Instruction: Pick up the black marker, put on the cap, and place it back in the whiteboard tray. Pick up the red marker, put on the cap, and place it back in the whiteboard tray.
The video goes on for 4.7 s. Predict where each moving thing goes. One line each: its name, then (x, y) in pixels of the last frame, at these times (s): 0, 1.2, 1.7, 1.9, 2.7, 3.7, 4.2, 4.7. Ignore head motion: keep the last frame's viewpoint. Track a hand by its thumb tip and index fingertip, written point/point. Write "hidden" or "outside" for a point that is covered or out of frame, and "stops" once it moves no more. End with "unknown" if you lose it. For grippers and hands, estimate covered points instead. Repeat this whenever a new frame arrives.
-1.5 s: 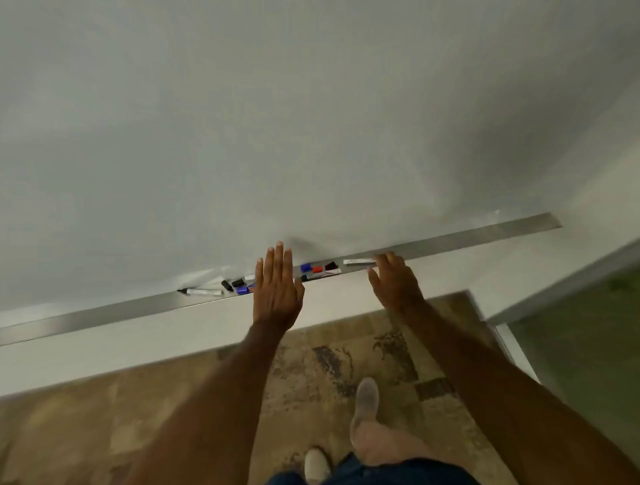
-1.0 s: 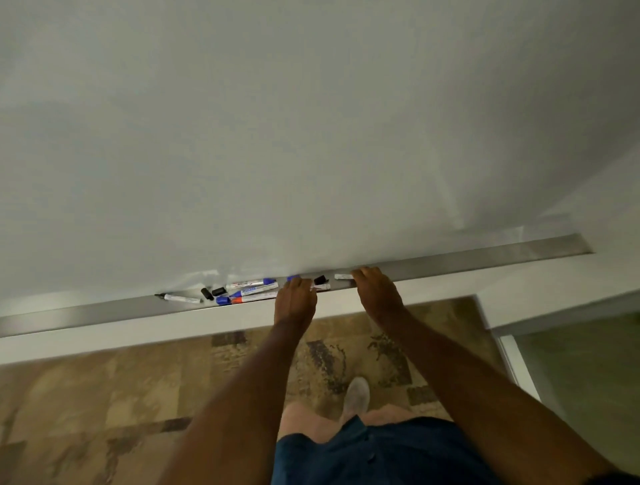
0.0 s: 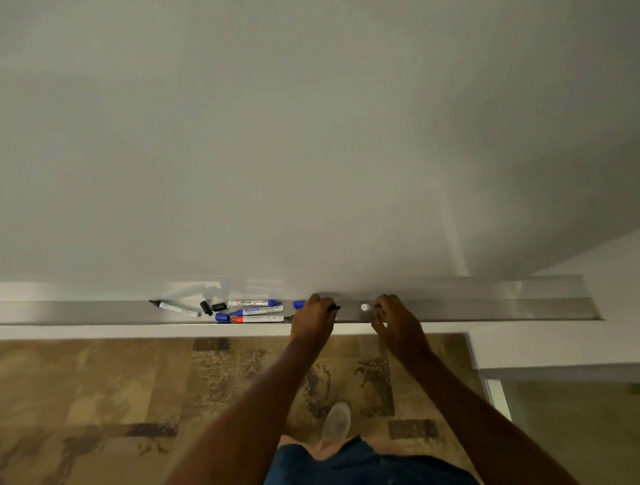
black marker: (372, 309) (364, 333) (358, 324) (364, 324) (410, 315) (413, 304) stops
black marker cap: (333, 308) (333, 321) (338, 315) (343, 315) (393, 313) (392, 303) stops
black marker: (290, 318) (290, 318) (290, 318) (290, 318) (290, 318) (332, 323) (302, 325) (260, 331)
left hand: (337, 309)/(334, 306) (331, 318)/(334, 319) (332, 308)/(340, 312) (338, 307)/(345, 311) (362, 313)/(359, 310) (325, 323)/(330, 317) (303, 324)/(304, 321) (207, 315)/(213, 308)
right hand: (375, 315)/(379, 308) (364, 338)/(363, 331) (366, 326)/(366, 318) (369, 326)/(369, 318) (419, 315)/(418, 311) (373, 324)/(371, 308) (311, 326)/(309, 317) (284, 334)/(286, 330)

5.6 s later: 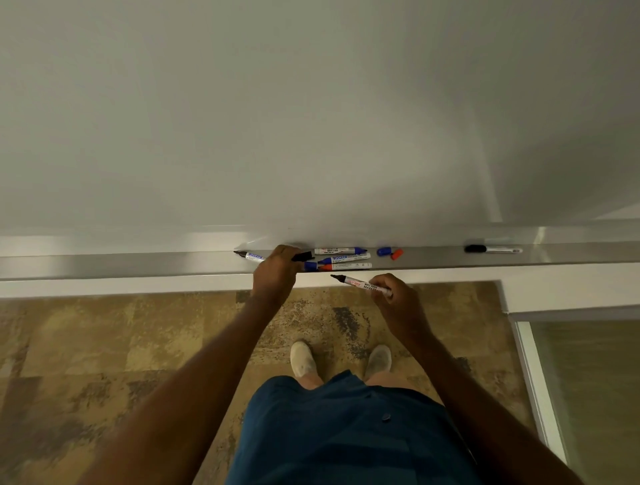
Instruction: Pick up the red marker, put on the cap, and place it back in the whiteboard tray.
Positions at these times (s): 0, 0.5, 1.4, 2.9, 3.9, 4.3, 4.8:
black marker: (362, 285) (359, 269) (376, 273) (461, 269) (486, 257) (487, 261) (486, 263)
black marker cap: (301, 257) (314, 267) (342, 257) (440, 264) (466, 255) (468, 259) (468, 263)
left hand: (301, 263)/(303, 257) (317, 272)/(321, 260) (338, 257)/(342, 256) (444, 255)/(443, 260) (446, 254)/(443, 253) (358, 276)/(356, 265) (351, 273)/(349, 261)
right hand: (372, 287)/(370, 281) (368, 273)/(368, 263) (384, 279)/(382, 268) (476, 270)/(467, 267) (507, 256)/(491, 253) (506, 263)/(502, 258) (501, 268)/(494, 259)

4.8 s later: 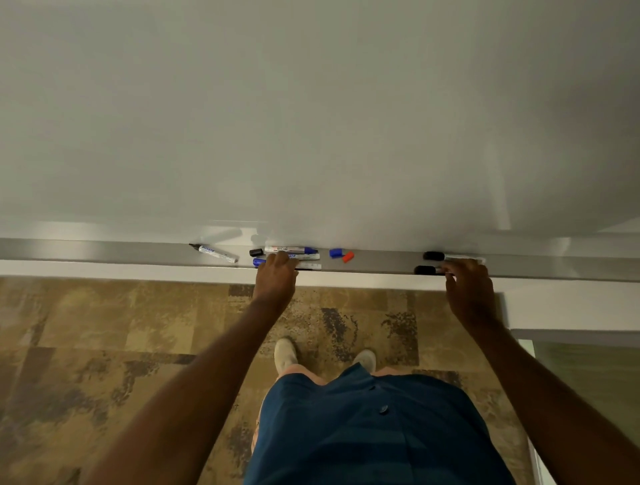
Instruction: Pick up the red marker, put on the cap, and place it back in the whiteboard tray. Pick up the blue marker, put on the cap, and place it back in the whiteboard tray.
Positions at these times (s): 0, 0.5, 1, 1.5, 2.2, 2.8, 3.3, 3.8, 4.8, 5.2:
red marker: (299, 266) (300, 266) (296, 272) (310, 274) (369, 280) (406, 281) (388, 277) (397, 280) (440, 263) (444, 263)
red marker cap: (348, 257) (348, 257) (348, 257) (348, 257) (348, 257) (354, 257) (362, 269) (375, 271) (424, 262) (425, 262)
left hand: (292, 272)/(294, 261) (287, 274)/(297, 256) (293, 276)/(296, 268) (251, 273)/(254, 256) (325, 263)/(327, 252) (354, 256)/(353, 258) (363, 269)/(366, 269) (371, 266)/(374, 267) (296, 263)/(301, 253) (295, 269)/(304, 257)
right hand: (452, 277)/(447, 267) (350, 276)/(346, 263) (301, 276)/(303, 263) (314, 277)/(317, 270) (375, 284)/(377, 282) (410, 286)/(411, 283) (392, 280)/(391, 276) (398, 281)/(397, 275) (441, 264)/(436, 257) (337, 266)/(333, 256)

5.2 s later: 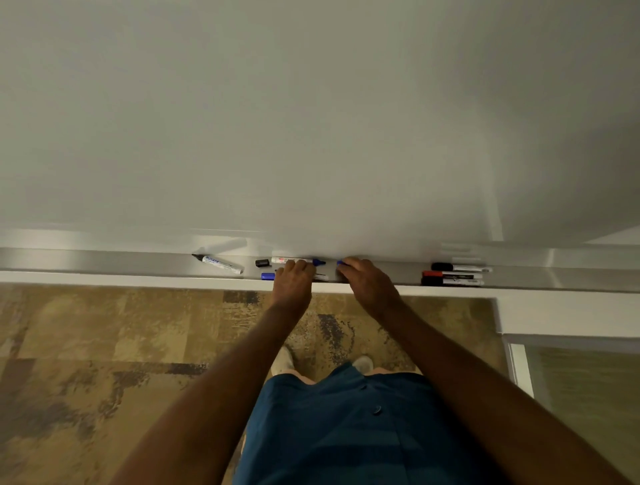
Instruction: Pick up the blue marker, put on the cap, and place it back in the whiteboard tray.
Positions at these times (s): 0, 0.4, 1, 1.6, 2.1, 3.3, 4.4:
blue marker: (315, 276) (314, 276) (308, 262) (321, 279) (346, 289) (454, 269) (456, 271)
blue marker cap: (341, 264) (349, 266) (362, 269) (356, 284) (373, 292) (479, 272) (477, 273)
left hand: (303, 282)/(312, 268) (303, 283)/(312, 270) (303, 260)/(303, 256) (305, 277)/(310, 276) (324, 282)/(331, 286) (294, 276)/(291, 271) (269, 279)/(278, 274)
right hand: (348, 279)/(343, 268) (347, 280)/(344, 275) (365, 271)/(362, 261) (359, 291)/(358, 279) (376, 300)/(375, 288) (480, 278)/(477, 269) (318, 273)/(311, 266)

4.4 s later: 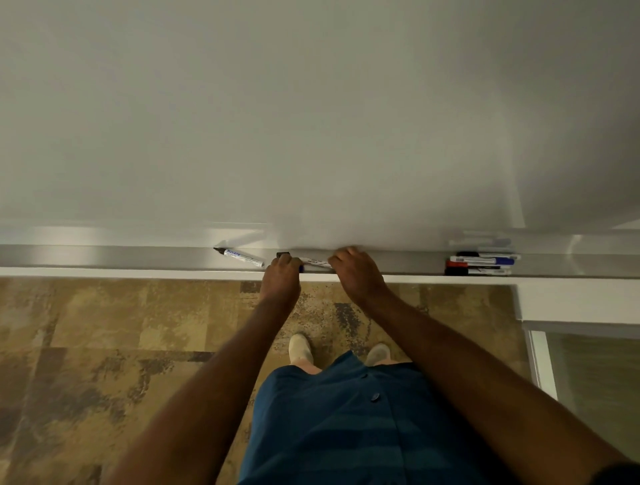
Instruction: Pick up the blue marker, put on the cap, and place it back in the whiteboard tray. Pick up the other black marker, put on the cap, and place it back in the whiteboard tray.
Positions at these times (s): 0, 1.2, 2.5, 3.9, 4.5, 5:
blue marker: (320, 264) (401, 274) (478, 270) (471, 266) stops
blue marker cap: (301, 268) (366, 269) (454, 266) stops
black marker: (239, 256) (239, 256) (239, 256) (242, 260) (255, 256) (318, 273)
black marker cap: (282, 254) (282, 254) (282, 254) (282, 256) (294, 263) (361, 262)
left hand: (291, 272)/(299, 266) (364, 270)/(364, 263) (392, 277)/(396, 277) (241, 256)/(228, 264) (252, 251)/(254, 254) (313, 279)/(320, 271)
right hand: (341, 265)/(333, 258) (404, 277)/(404, 272) (486, 274)/(483, 266) (291, 272)/(281, 264) (299, 267)/(291, 259) (364, 268)/(363, 258)

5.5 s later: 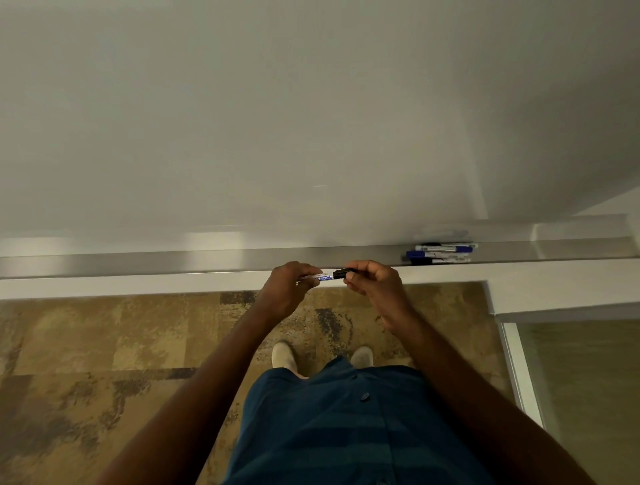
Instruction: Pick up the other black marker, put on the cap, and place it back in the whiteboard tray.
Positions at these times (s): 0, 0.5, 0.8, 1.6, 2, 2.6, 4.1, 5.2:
black marker: (441, 261) (441, 261) (441, 261) (441, 261) (441, 261) (434, 260) (296, 258) (267, 258)
black marker cap: (421, 261) (421, 261) (421, 261) (421, 261) (421, 261) hidden (318, 254) (290, 258)
blue marker: (436, 254) (436, 254) (436, 254) (436, 254) (436, 254) (430, 261) (322, 258) (332, 257)
blue marker cap: (415, 254) (415, 254) (415, 254) (415, 254) (415, 254) (413, 264) (338, 239) (353, 250)
black marker: (320, 277) (319, 277) (304, 276) (262, 266) (264, 264) (265, 264) (259, 265) (255, 264)
black marker cap: (344, 273) (339, 274) (324, 273) (281, 266) stops
left hand: (313, 278)/(319, 270) (310, 279)/(315, 271) (297, 279)/(303, 271) (250, 268)/(261, 263) (251, 272)/(260, 262) (252, 272)/(261, 261) (250, 265)/(258, 261) (242, 268)/(250, 257)
right hand: (350, 276)/(347, 266) (345, 279)/(341, 268) (330, 276)/(327, 268) (434, 271)/(437, 257) (432, 273)/(439, 254) (433, 270)/(438, 258) (301, 262)/(308, 255) (333, 255)/(333, 259)

